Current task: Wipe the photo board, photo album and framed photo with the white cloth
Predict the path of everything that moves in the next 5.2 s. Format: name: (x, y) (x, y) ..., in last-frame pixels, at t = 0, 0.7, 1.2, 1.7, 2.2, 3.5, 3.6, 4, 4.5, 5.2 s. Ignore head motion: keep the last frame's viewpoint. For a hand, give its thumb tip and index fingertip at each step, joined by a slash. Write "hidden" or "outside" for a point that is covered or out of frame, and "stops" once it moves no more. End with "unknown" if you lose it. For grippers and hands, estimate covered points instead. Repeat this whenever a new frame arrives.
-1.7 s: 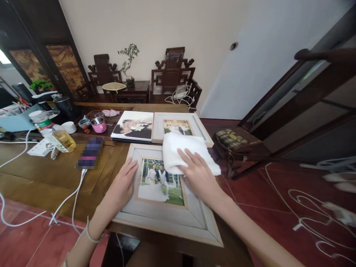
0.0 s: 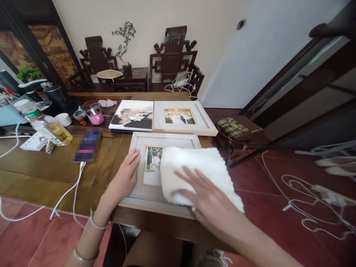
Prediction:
white cloth: (197, 178) (204, 207) (194, 142) (202, 202) (191, 151) (196, 136) (196, 135) (181, 149) (179, 174) (178, 204)
right hand: (203, 209)/(177, 200) (202, 222)/(185, 227) (196, 157)/(179, 155) (196, 222)/(182, 222) (188, 170)/(172, 165) unknown

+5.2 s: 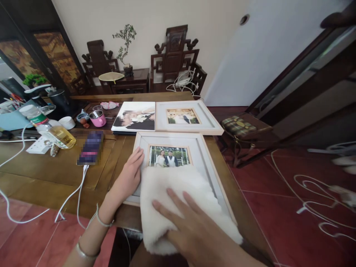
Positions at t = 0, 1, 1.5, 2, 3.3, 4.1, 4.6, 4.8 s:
white cloth: (184, 208) (176, 169) (167, 161) (229, 180) (204, 144) (201, 141) (214, 205) (207, 179)
left hand: (138, 166)/(150, 153) (141, 165)/(149, 152) (142, 165)/(144, 146) (137, 169)/(150, 154) stops
right hand: (178, 235)/(164, 234) (175, 193)/(156, 185) (150, 184)/(145, 182) (225, 203)/(199, 202) (204, 159)/(186, 154) (200, 160)/(181, 151) (215, 230)/(188, 220) (209, 201)/(183, 189)

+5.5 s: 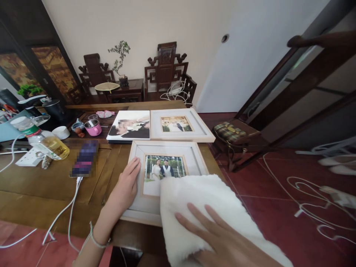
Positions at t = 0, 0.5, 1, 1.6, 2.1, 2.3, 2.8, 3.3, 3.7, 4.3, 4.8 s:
white cloth: (209, 221) (190, 150) (197, 199) (201, 185) (186, 158) (185, 153) (181, 186) (182, 183) (175, 183) (180, 193) (161, 149)
left hand: (132, 179)/(144, 163) (132, 178)/(144, 162) (132, 179)/(145, 163) (133, 177)/(144, 162) (132, 179)/(145, 162) (133, 178)/(145, 162) (131, 179)/(144, 162) (133, 178)/(144, 162) (132, 179)/(144, 163) (132, 178)/(143, 162) (139, 174)/(138, 155)
right hand: (213, 252)/(187, 252) (191, 172)/(172, 165) (204, 230)/(178, 227) (201, 212)/(181, 207) (185, 178)/(166, 172) (184, 176)/(165, 170) (188, 211)/(163, 207) (180, 214)/(163, 207) (180, 210)/(155, 205) (184, 229)/(158, 218) (154, 168)/(145, 167)

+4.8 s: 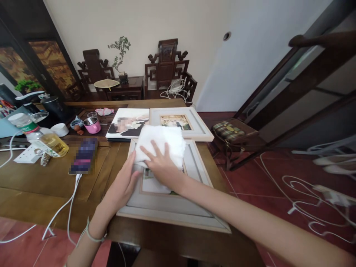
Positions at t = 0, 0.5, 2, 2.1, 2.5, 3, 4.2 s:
white cloth: (160, 147) (193, 186) (237, 222) (224, 199) (196, 147) (205, 205) (191, 149)
left hand: (138, 171)/(137, 152) (139, 172)/(144, 160) (132, 177)/(145, 162) stops
right hand: (153, 166)/(145, 165) (182, 215)/(171, 217) (237, 244)/(209, 241) (249, 223)/(219, 220) (199, 161)/(180, 157) (212, 235)/(184, 228) (193, 169)/(171, 157)

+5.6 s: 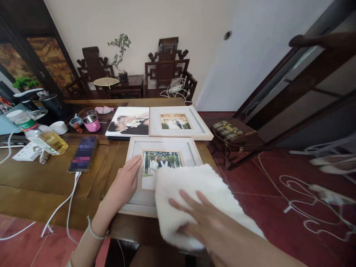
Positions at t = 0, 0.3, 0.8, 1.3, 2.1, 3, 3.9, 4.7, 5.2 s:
white cloth: (197, 205) (194, 166) (190, 175) (185, 162) (179, 188) (173, 189) (174, 182) (195, 186) (182, 130)
right hand: (205, 235)/(176, 233) (207, 186)/(174, 177) (187, 195)/(172, 196) (186, 181)/(163, 174) (185, 214)/(158, 210) (174, 220)/(150, 213) (175, 207)/(153, 202) (182, 208)/(175, 216) (189, 154)/(165, 144)

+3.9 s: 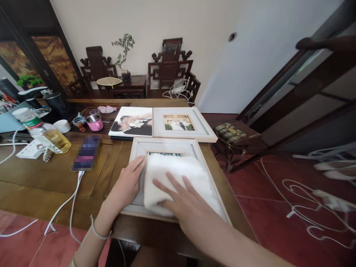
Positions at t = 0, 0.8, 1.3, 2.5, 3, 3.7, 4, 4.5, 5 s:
white cloth: (178, 184) (199, 188) (187, 131) (215, 172) (202, 169) (195, 145) (204, 188) (192, 153) (200, 204)
left hand: (136, 175)/(148, 160) (144, 173)/(146, 157) (142, 173)/(148, 160) (135, 175)/(148, 162) (135, 174)/(148, 161) stops
right hand: (179, 209)/(156, 203) (186, 210)/(179, 218) (194, 156)/(170, 145) (244, 201)/(210, 181) (199, 193)/(179, 184) (197, 162)/(176, 154) (200, 216)/(181, 210) (193, 174)/(169, 163) (211, 235)/(180, 234)

